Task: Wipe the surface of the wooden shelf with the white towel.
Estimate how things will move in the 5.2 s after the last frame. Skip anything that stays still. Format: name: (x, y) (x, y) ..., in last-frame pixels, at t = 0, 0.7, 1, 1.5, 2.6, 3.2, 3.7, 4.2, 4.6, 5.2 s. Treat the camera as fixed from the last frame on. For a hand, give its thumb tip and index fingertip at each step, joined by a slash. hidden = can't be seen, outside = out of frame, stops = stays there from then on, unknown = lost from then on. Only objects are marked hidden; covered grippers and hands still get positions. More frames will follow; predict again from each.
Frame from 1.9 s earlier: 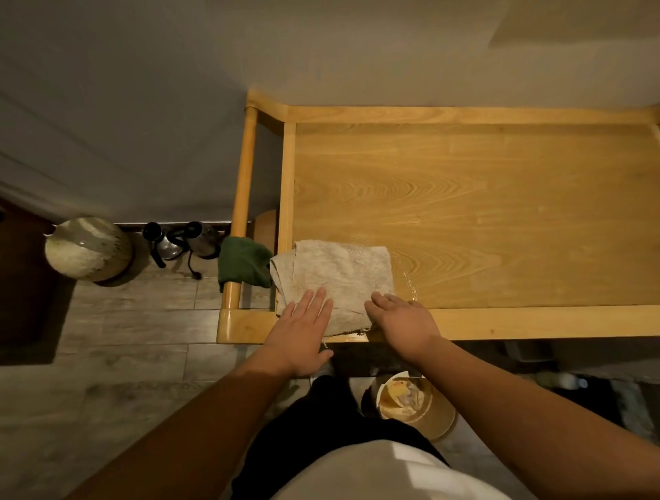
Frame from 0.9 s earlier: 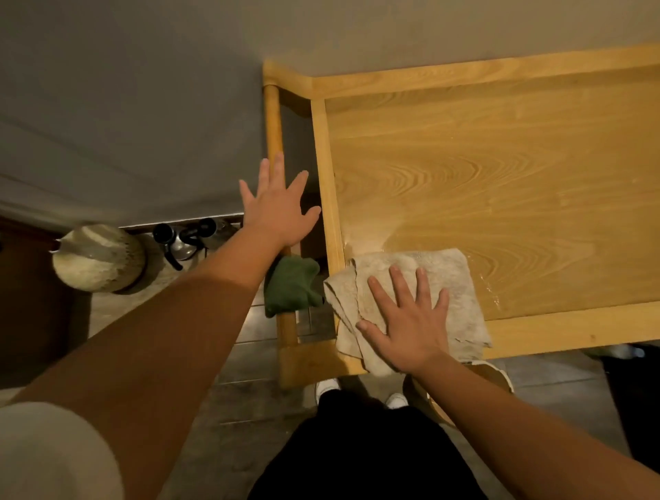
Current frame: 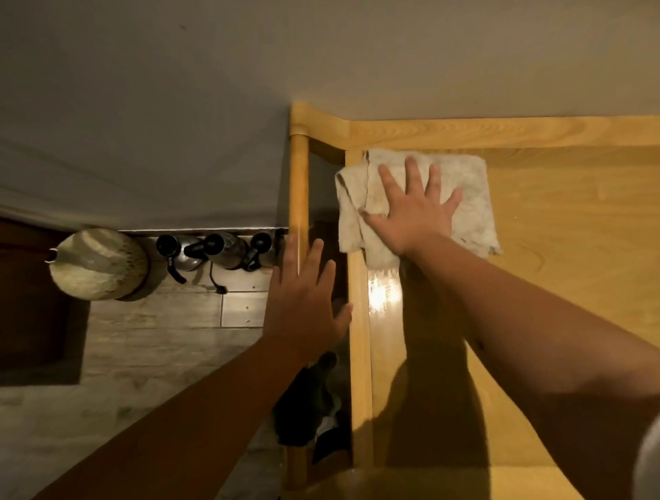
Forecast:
white towel: (419, 206) (420, 234) (437, 390) (478, 452) (497, 227) (494, 180) (531, 414) (545, 460) (548, 447) (618, 448)
left hand: (348, 304)/(328, 265) (330, 303)/(326, 254) (330, 293)/(324, 249) (437, 347)/(422, 301) (444, 344)/(413, 292) (444, 349)/(417, 297) (426, 340)/(417, 297) (489, 330)/(456, 282) (526, 326)/(491, 277) (564, 324)/(521, 275)
right hand: (363, 204)/(387, 164) (372, 240)/(380, 201) (392, 405)/(401, 350) (429, 476)/(435, 424) (458, 228)/(459, 190) (460, 187)/(456, 152) (486, 433)/(490, 376) (495, 474)/(495, 413) (494, 472)/(498, 407) (579, 467)/(586, 396)

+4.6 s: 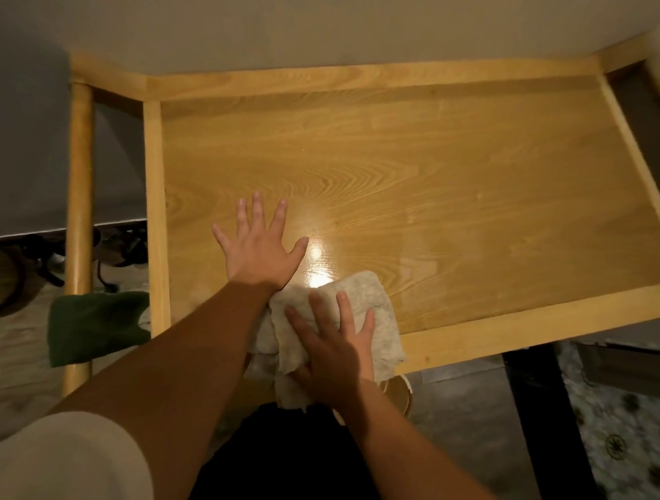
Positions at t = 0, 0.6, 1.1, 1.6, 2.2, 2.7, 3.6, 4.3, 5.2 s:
white towel: (330, 332) (386, 322) (366, 177) (340, 94) (396, 227) (437, 323) (446, 240) (399, 93) (480, 315)
left hand: (305, 235)/(280, 200) (338, 230)/(306, 196) (328, 228)/(303, 198) (333, 229)/(306, 198) (325, 227)/(304, 195) (329, 224)/(304, 194) (392, 235)/(372, 204) (396, 236)/(374, 202) (382, 230)/(364, 199)
right hand: (282, 360)/(291, 309) (355, 343)/(361, 287) (332, 182)/(337, 144) (312, 102)/(313, 69) (374, 245)/(368, 205) (411, 342)/(402, 298) (414, 250)/(420, 205) (376, 96)/(378, 67) (458, 332)/(454, 290)

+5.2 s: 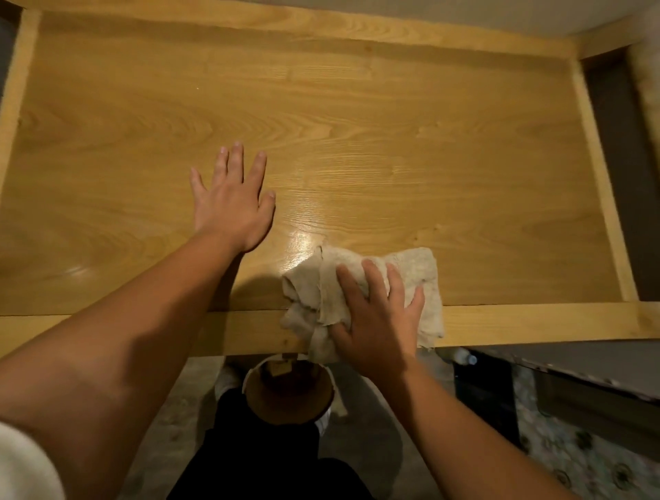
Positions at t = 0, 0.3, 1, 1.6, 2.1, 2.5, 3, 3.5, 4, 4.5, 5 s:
white towel: (364, 301) (364, 299) (366, 300) (416, 276) (392, 113) (379, 39) (391, 105) (417, 275) (433, 293) (479, 282) (448, 108)
left hand: (269, 188)/(257, 151) (273, 188)/(258, 152) (355, 191)/(338, 149) (353, 191)/(336, 148) (353, 189)/(335, 147) (352, 192)/(335, 146) (348, 186)/(336, 147) (342, 181)/(336, 147) (426, 191)/(403, 151) (430, 191)/(405, 151) (426, 191)/(401, 156)
right hand: (333, 317)/(342, 269) (332, 316)/(345, 267) (332, 315)/(348, 264) (381, 291)/(394, 240) (363, 119)/(372, 80) (354, 44)/(359, 13) (366, 113)/(370, 80) (389, 292)/(395, 245) (397, 313)/(402, 262) (454, 288)/(458, 244) (427, 108)/(430, 75)

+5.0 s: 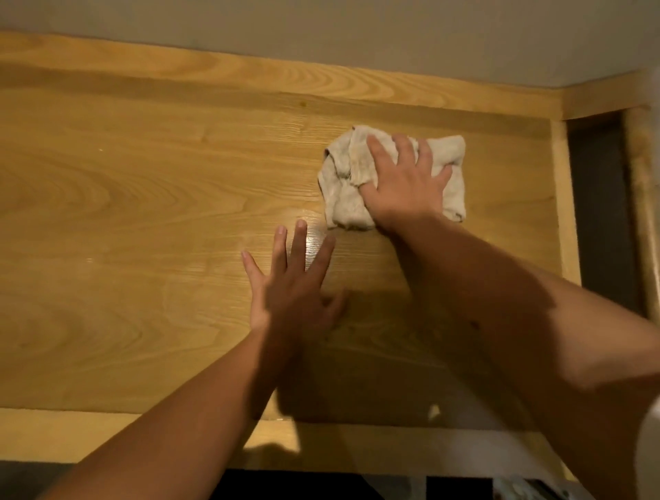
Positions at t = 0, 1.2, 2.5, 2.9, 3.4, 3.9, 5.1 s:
white towel: (392, 179) (393, 342) (468, 372) (460, 216) (452, 128) (451, 119) (521, 422)
left hand: (348, 283)/(327, 235) (341, 286)/(328, 235) (408, 289)/(394, 239) (405, 290)/(391, 243) (405, 289)/(390, 242) (402, 291)/(393, 243) (500, 312)/(481, 260)
right hand: (363, 180)/(374, 139) (361, 357)/(373, 311) (429, 369)/(456, 316) (425, 215)/(448, 174) (423, 131)/(436, 94) (422, 121)/(433, 82) (505, 443)/(508, 396)

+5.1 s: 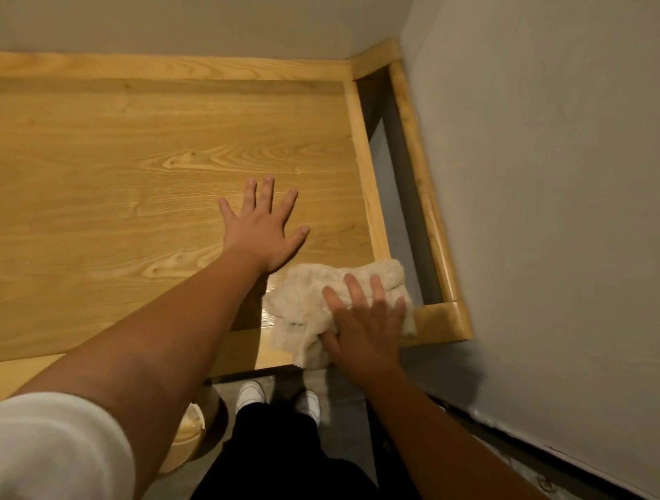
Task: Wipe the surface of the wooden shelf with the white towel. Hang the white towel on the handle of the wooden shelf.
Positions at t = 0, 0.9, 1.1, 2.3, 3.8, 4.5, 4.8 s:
white towel: (338, 309) (338, 173) (327, 125) (324, 238) (323, 338) (128, 443) outside
left hand: (307, 223)/(292, 188) (304, 220)/(288, 192) (307, 220)/(288, 189) (281, 234)/(244, 196) (313, 336)/(315, 289) outside outside
right hand: (325, 328)/(327, 291) (305, 178)/(319, 144) (297, 127)/(312, 98) (289, 254)/(300, 217) (346, 339)/(314, 310) (187, 405)/(176, 373) outside

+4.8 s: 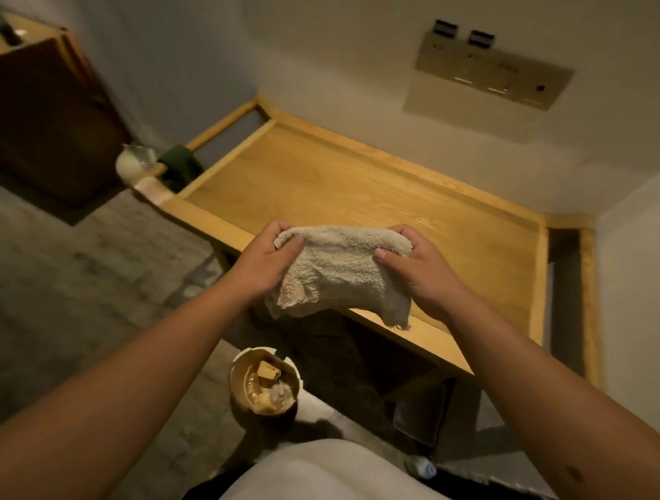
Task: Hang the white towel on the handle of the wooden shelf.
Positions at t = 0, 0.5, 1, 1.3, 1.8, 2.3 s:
white towel: (340, 270) (79, 291) (24, 250) (62, 197) (131, 144) (196, 104)
left hand: (303, 238)/(304, 233) (26, 282)/(34, 272) outside (18, 178)/(25, 174) (108, 117)/(115, 119) (186, 84)/(188, 85)
right hand: (374, 252)/(376, 243) (109, 260)/(100, 251) (63, 215)/(51, 202) (100, 175)/(94, 163) (167, 134)/(162, 118) (222, 99)/(225, 94)

